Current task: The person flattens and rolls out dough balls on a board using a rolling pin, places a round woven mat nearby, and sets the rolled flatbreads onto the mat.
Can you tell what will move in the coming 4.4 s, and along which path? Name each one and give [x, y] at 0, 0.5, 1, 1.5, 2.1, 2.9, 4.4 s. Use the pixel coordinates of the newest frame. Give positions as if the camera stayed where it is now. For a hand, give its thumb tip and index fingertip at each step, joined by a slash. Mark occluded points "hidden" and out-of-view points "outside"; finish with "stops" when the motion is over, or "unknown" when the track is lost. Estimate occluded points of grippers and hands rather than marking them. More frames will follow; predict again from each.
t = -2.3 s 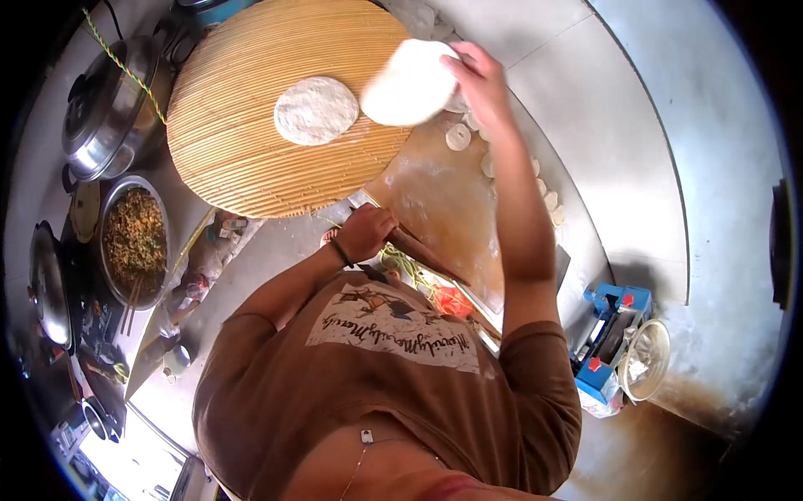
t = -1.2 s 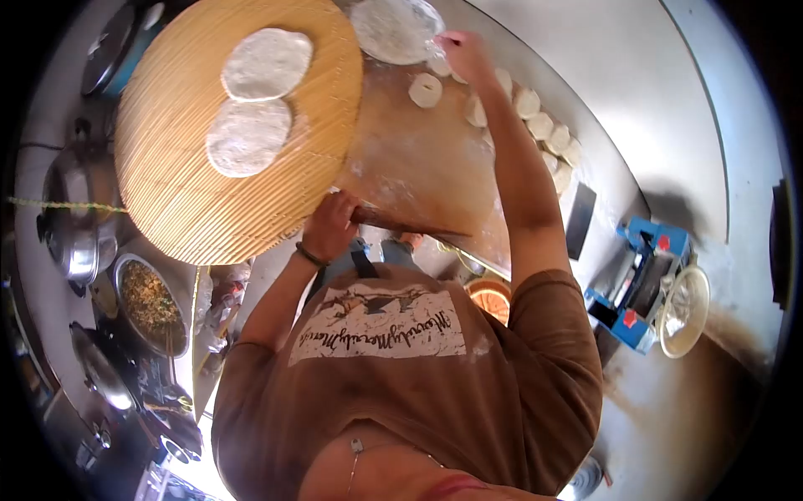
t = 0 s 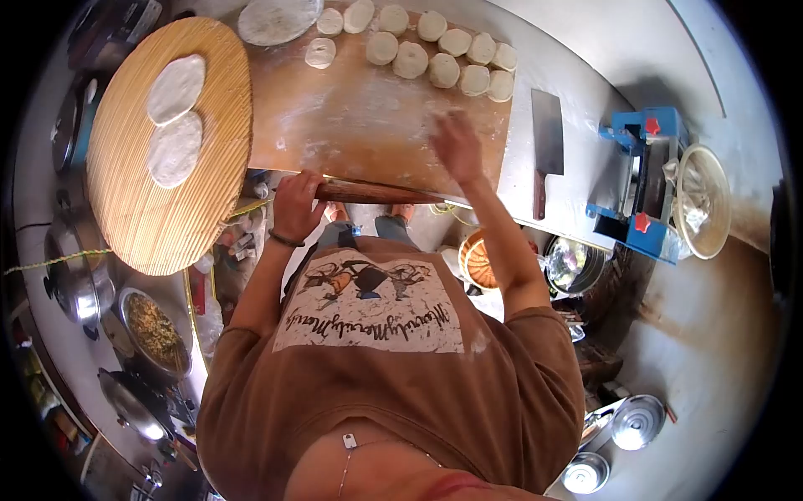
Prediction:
wooden rolling pin: [366, 193] [357, 196] [365, 189] [371, 186] [351, 188] [355, 113] [356, 143]
round piece of white dough: hidden hidden [395, 122] [404, 120] [387, 131] [339, 117] [339, 117]
left hand: [323, 200]/[322, 181] [316, 204]/[314, 186] [326, 195]/[325, 176] [327, 191]/[327, 174] [311, 198]/[309, 180] [338, 127]/[318, 95] [325, 177]/[302, 142]
right hand: [433, 135]/[439, 118] [358, 126]/[364, 106] [388, 136]/[396, 106] [390, 143]/[394, 108] [394, 124]/[402, 109] [394, 133]/[396, 93] [401, 159]/[395, 112]

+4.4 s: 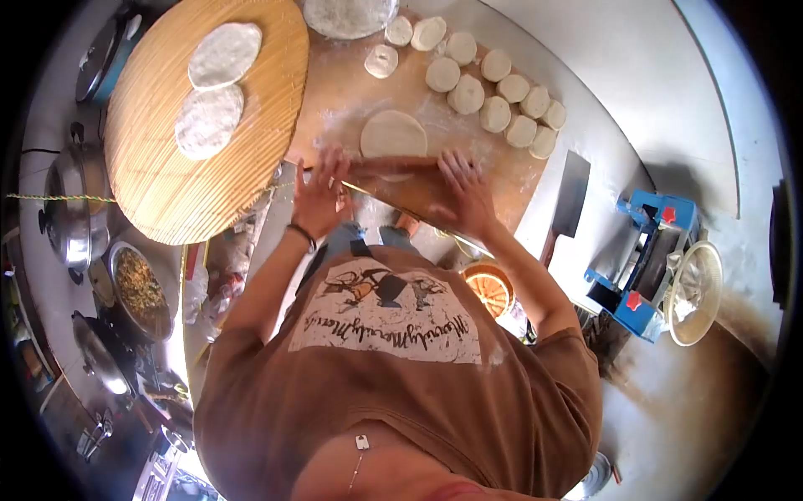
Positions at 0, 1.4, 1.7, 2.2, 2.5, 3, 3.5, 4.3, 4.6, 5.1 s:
wooden rolling pin: [394, 164] [403, 164] [403, 137] [396, 156] [397, 151] [384, 161] [380, 129] [398, 180] [390, 203] [357, 212]
round piece of white dough: [394, 143] [394, 143] [394, 143] [394, 143] [394, 143] [394, 143] [394, 143] [394, 143] [386, 151] [268, 95]
left hand: [354, 188]/[341, 147] [363, 175]/[356, 134] [368, 136]/[353, 96] [359, 173]/[343, 132] [361, 181]/[346, 137] [352, 192]/[328, 152] [346, 146]/[317, 112] [353, 190]/[354, 174] [347, 203]/[351, 191] [332, 196]/[336, 186]
right hand: [433, 192]/[441, 145] [442, 177]/[451, 138] [438, 166]/[454, 123] [441, 194]/[449, 155] [447, 180]/[452, 142] [430, 178]/[429, 141] [423, 135]/[423, 97] [441, 159]/[448, 146] [403, 133]/[418, 120] [268, 77]/[269, 61]

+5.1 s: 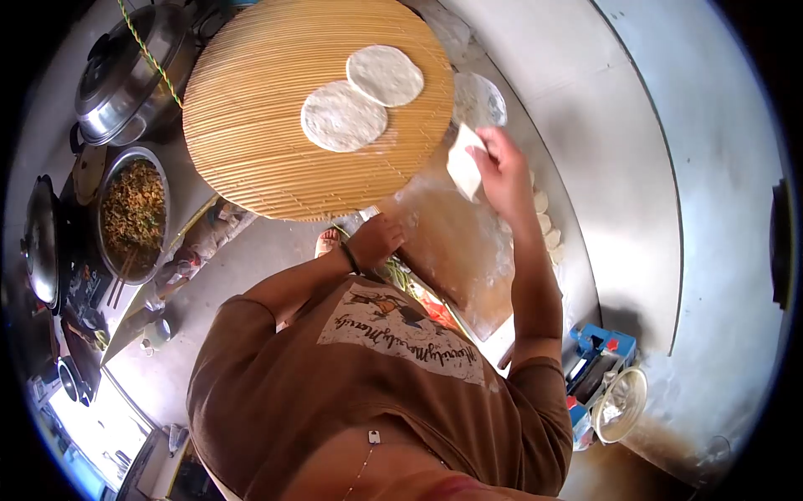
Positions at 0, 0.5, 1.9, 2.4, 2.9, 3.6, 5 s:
wooden rolling pin: [415, 269] [411, 260] [412, 272] [419, 262] [424, 209] [451, 202] [451, 202]
round piece of white dough: [465, 163] [304, 64] stops
round piece of white dough: [508, 197] [508, 197] [508, 197] [508, 197] [508, 197] [501, 214] hidden
left hand: [396, 247]/[402, 240] [393, 240]/[404, 233] [389, 254]/[401, 247] [392, 242]/[403, 232] [391, 205]/[399, 191] [490, 238]/[501, 204] [484, 276]/[487, 257]
right hand: [468, 148]/[471, 137] [450, 84]/[447, 82] [487, 137]/[488, 128] [510, 190]/[504, 199] [519, 209]/[524, 211] [512, 211]/[512, 203] [490, 175]/[494, 172]

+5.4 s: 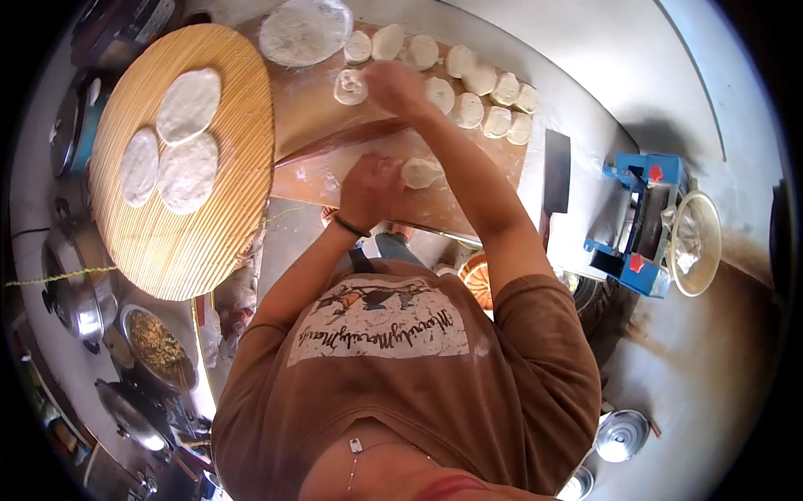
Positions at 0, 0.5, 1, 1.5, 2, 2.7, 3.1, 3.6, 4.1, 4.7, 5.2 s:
round piece of white dough: [419, 173] [419, 173] [419, 173] [419, 173] [419, 173] [419, 173] [419, 173] [419, 173] [430, 171] [430, 165] [446, 160]
round piece of white dough: [438, 95] [441, 103] [474, 171] [485, 177] [473, 184] [417, 172] [467, 169] [466, 169] [469, 183] [505, 167] [505, 167]
left hand: [400, 184]/[403, 164] [415, 149]/[413, 122] [460, 184]/[474, 155] [471, 183]/[484, 163] [474, 169]/[481, 153] [364, 178]/[343, 148] [337, 177]/[328, 155] [404, 198]/[381, 163] [438, 182]/[437, 152] [402, 164]/[385, 131] [326, 152]/[311, 131]
right hand: [372, 85]/[375, 87] [438, 92]/[436, 78] [481, 181]/[484, 166] [476, 185]/[486, 168] [471, 190]/[467, 177] [351, 80]/[344, 76] [420, 185]/[438, 156] [458, 178]/[475, 158] [459, 186]/[472, 167] [427, 177]/[433, 155] [431, 177]/[434, 152]

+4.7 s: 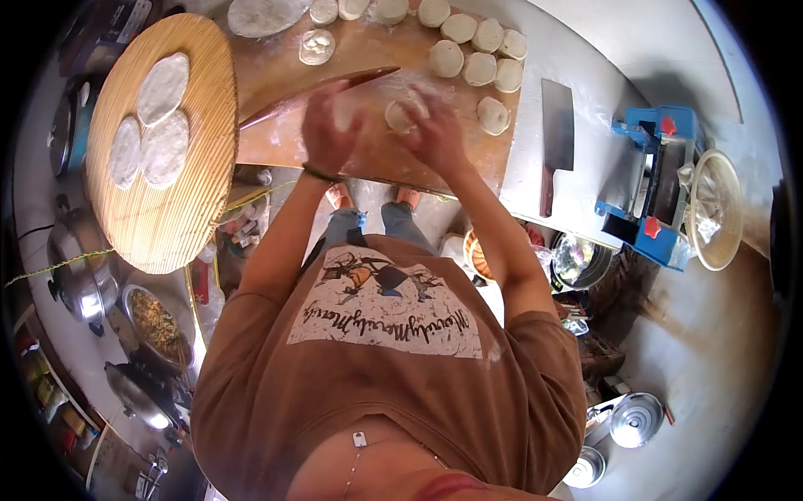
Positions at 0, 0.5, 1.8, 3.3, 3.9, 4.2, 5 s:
wooden rolling pin: [314, 91] [314, 89] [316, 104] [311, 117] [342, 99] [391, 126] [378, 139]
round piece of white dough: [403, 115] [422, 110] [436, 132] [378, 127] [390, 112] [386, 122] [386, 122]
left hand: [369, 115]/[346, 82] [299, 114]/[282, 96] [300, 131]/[281, 120] [294, 150]/[276, 140] [327, 125]/[308, 110] [377, 134]/[354, 100] [347, 148]/[326, 113]
right hand: [401, 128]/[404, 103] [407, 128]/[407, 101] [432, 109]/[424, 92] [385, 123]/[391, 106] [391, 132]/[391, 103] [412, 136]/[422, 98] [411, 172]/[413, 127]

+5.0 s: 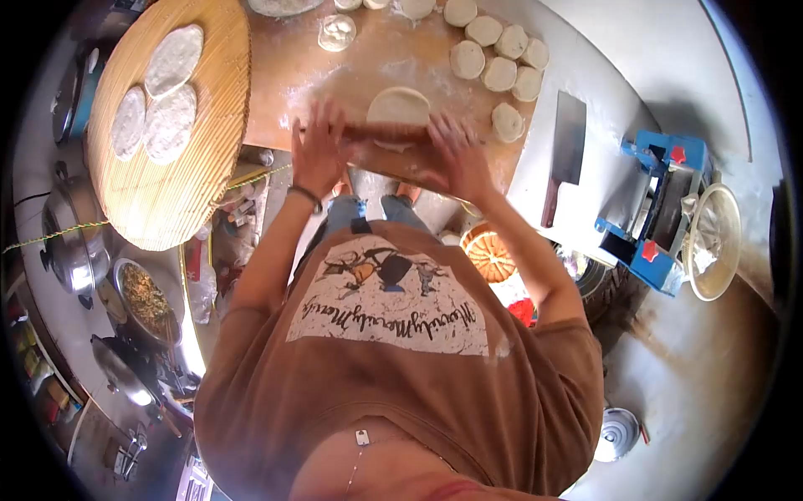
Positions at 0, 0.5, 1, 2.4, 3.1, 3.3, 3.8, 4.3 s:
wooden rolling pin: [390, 133] [390, 88] [394, 96] [385, 162] [362, 200] [360, 201] [364, 183] [386, 118]
round piece of white dough: [399, 118] [399, 118] [399, 118] [399, 118] [303, 99] [322, 95] [424, 113] [386, 111]
left hand: [357, 139]/[340, 101] [358, 84]/[332, 45] [358, 96]/[341, 56] [343, 174]/[341, 155] [328, 205]/[332, 187] [323, 207]/[326, 188] [325, 186]/[326, 167] [359, 136]/[348, 104]
right hand: [420, 171]/[427, 125] [424, 107]/[441, 62] [430, 114]/[442, 70] [431, 160]/[434, 133] [285, 85]/[286, 75] [324, 69]/[328, 62] [444, 116]/[455, 114] [422, 143]/[437, 107]

